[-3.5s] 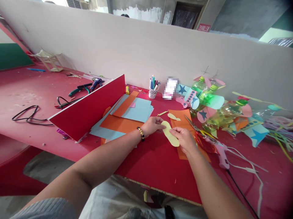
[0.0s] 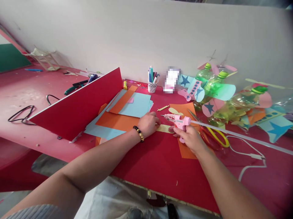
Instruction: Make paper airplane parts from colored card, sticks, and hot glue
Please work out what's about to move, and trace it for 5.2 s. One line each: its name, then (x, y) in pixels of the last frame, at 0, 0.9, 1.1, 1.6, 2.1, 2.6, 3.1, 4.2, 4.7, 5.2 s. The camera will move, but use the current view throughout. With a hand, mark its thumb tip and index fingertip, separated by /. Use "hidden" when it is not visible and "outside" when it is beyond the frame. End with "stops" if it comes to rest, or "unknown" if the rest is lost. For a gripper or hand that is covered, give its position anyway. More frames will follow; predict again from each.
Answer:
pink hot glue gun: (179, 122) (180, 123) (179, 123) (180, 123) (183, 125) (180, 126) (179, 127) (178, 127) (178, 127) (179, 129)
left hand: (157, 124)/(159, 126) (154, 136)/(159, 133) (154, 136)/(160, 132) (154, 136)/(160, 132) (155, 136)/(162, 131) (156, 136)/(163, 131) (156, 136)/(163, 132) (155, 135)/(158, 133) stops
right hand: (174, 127)/(172, 125) (174, 129)/(173, 126) (174, 128)/(173, 125) (174, 128)/(173, 125) (179, 131)/(181, 134) (178, 132)/(182, 138) (176, 132)/(178, 136) (176, 133)/(178, 136) (176, 134)/(178, 137) (177, 136)/(182, 140)

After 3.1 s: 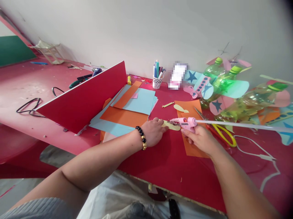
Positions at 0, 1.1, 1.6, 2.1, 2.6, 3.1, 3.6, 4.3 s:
left hand: (161, 132)/(168, 128) (160, 131)/(163, 130) (160, 132)/(163, 130) (160, 132)/(162, 130) (160, 132)/(163, 131) (159, 133)/(161, 134) (160, 132)/(163, 130) (160, 132)/(162, 131)
right hand: (182, 129)/(183, 133) (182, 130)/(183, 133) (182, 131)/(183, 134) (182, 133)/(187, 138) (183, 134)/(187, 139) (183, 135)/(188, 140) (182, 132)/(186, 137) (182, 131)/(183, 133)

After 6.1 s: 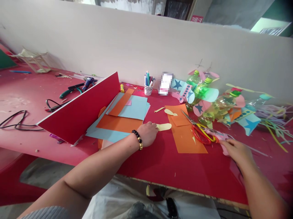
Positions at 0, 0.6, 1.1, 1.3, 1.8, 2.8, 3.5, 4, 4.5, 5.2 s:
rounded yellow card strip: (163, 127) (162, 127) (159, 127) stops
left hand: (153, 135)/(156, 133) (153, 135)/(156, 133) (152, 134)/(155, 133) (152, 134)/(155, 133) (152, 134)/(156, 133) (152, 133)/(155, 134) (153, 126)/(152, 124) (152, 126)/(153, 123) (155, 126)/(154, 124) (154, 126)/(157, 123)
right hand: (220, 141)/(223, 144) (172, 130)/(168, 132) (169, 132)/(162, 129) (168, 132)/(160, 126) (165, 134)/(159, 126) (160, 134)/(159, 128) (160, 134)/(160, 128) (161, 133)/(160, 128) (162, 133)/(160, 128) (164, 131)/(161, 127)

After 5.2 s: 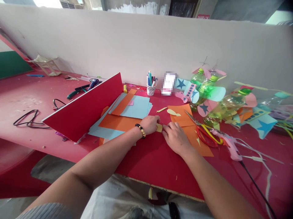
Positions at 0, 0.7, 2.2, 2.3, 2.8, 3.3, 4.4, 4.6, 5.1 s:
rounded yellow card strip: (159, 128) (166, 128) (168, 127) (169, 126) (169, 123) (170, 122) (171, 121) (171, 121) (169, 119)
left hand: (155, 126)/(159, 123) (164, 127)/(165, 121) (168, 128)/(163, 128) (169, 128)/(165, 127) (168, 123)/(163, 125) (168, 122)/(162, 118) (166, 120)/(169, 115) (167, 120)/(170, 116) (170, 121)/(166, 123)
right hand: (165, 131)/(163, 128) (172, 126)/(171, 130) (174, 125)/(177, 132) (175, 124)/(177, 130) (175, 124)/(176, 128) (174, 125)/(175, 127) (173, 125)/(176, 126) (173, 124)/(176, 126) (173, 124)/(173, 125)

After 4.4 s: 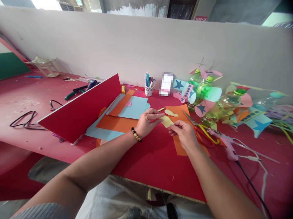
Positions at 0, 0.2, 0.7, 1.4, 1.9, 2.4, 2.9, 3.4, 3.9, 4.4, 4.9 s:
rounded yellow card strip: (167, 122) (167, 122) (166, 120) (163, 130) (162, 128) (164, 127) stops
left hand: (163, 120)/(165, 115) (163, 121)/(166, 116) (166, 121)/(162, 123) (166, 128)/(162, 125) (167, 129)/(163, 125) (167, 126)/(163, 125) (167, 127)/(161, 125) (167, 127)/(162, 125) (165, 124)/(165, 115) stops
right hand: (170, 125)/(172, 127) (170, 125)/(173, 127) (169, 124)/(170, 125) (166, 128)/(165, 127) (166, 128)/(164, 127) (167, 127)/(165, 126) (167, 127)/(165, 128) stops

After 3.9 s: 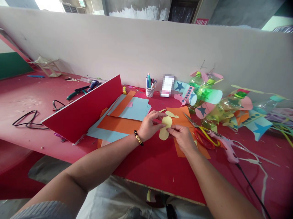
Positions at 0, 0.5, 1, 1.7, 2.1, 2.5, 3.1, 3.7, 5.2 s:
left hand: (166, 125)/(166, 117) (166, 124)/(167, 116) (165, 124)/(167, 117) (164, 122)/(165, 116) (164, 124)/(165, 118) (167, 127)/(167, 120) (166, 125)/(166, 120) (169, 129)/(167, 125) (169, 128)/(163, 129)

